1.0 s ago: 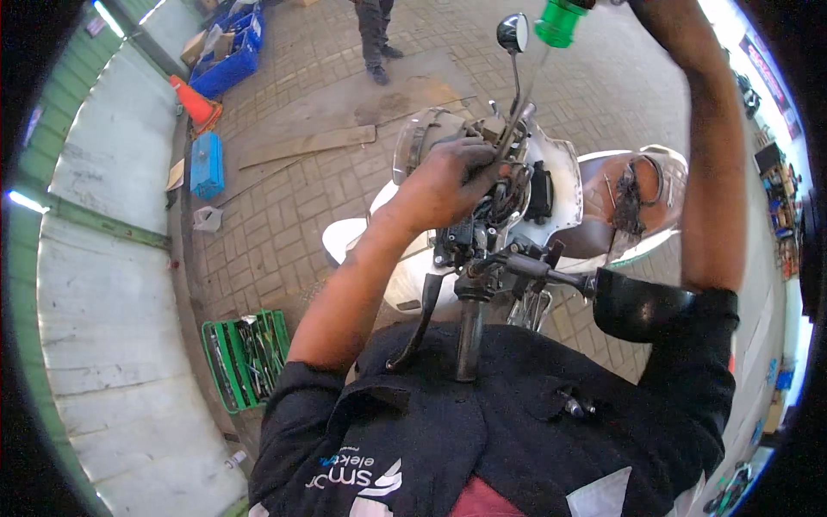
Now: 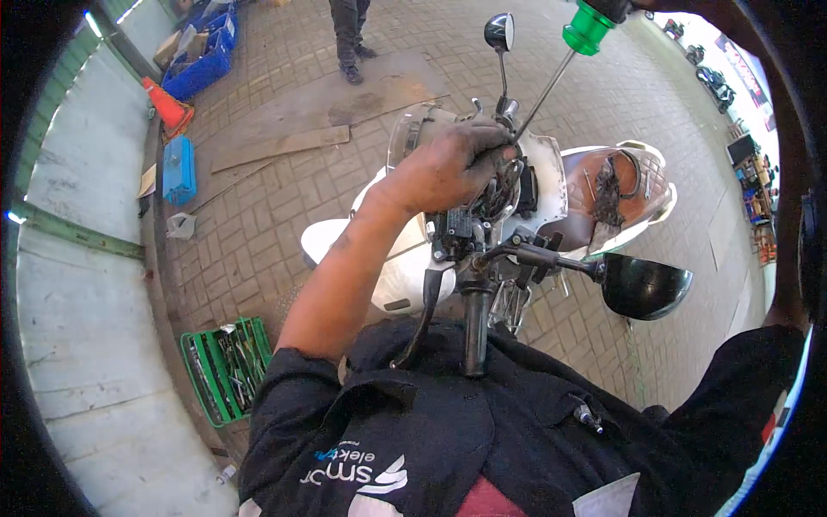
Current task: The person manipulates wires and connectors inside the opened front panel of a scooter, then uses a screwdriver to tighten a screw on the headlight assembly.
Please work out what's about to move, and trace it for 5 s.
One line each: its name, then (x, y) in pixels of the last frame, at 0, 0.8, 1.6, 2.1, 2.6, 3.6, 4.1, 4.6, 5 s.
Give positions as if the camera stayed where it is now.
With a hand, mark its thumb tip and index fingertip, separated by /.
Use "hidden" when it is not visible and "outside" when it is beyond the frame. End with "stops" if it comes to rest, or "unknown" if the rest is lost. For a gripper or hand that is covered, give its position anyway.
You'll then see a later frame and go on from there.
long green-handled screwdriver: (563, 65) (559, 72) (551, 90) (535, 84) (544, 96) (617, 366) (560, 432) (556, 428) (549, 431)
left hand: (513, 158)/(506, 153) (512, 165)/(502, 153) (519, 160)/(505, 147) (516, 156)/(490, 143) (468, 214)/(464, 202) (419, 222)/(447, 208) (439, 210)/(456, 207) (444, 207)/(468, 217) (433, 202)/(455, 206)
right hand: outside (534, 109)/(523, 90) (530, 100)/(522, 81) (516, 111)/(511, 100) (519, 113)/(511, 117) (604, 369)/(601, 365) (559, 426)/(555, 421) (559, 424)/(555, 418) (551, 426)/(550, 419)

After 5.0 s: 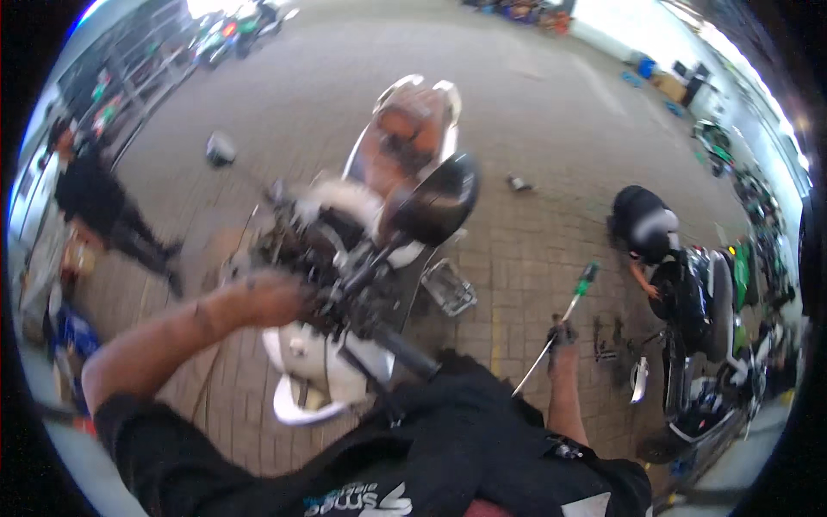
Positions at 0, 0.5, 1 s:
long green-handled screwdriver: (562, 323) (564, 329) (524, 319)
left hand: (299, 310)/(314, 295) (315, 315)/(327, 292) (262, 287)/(261, 268)
right hand: (558, 319)/(552, 317) (567, 319)/(560, 316) (523, 321)/(515, 324)

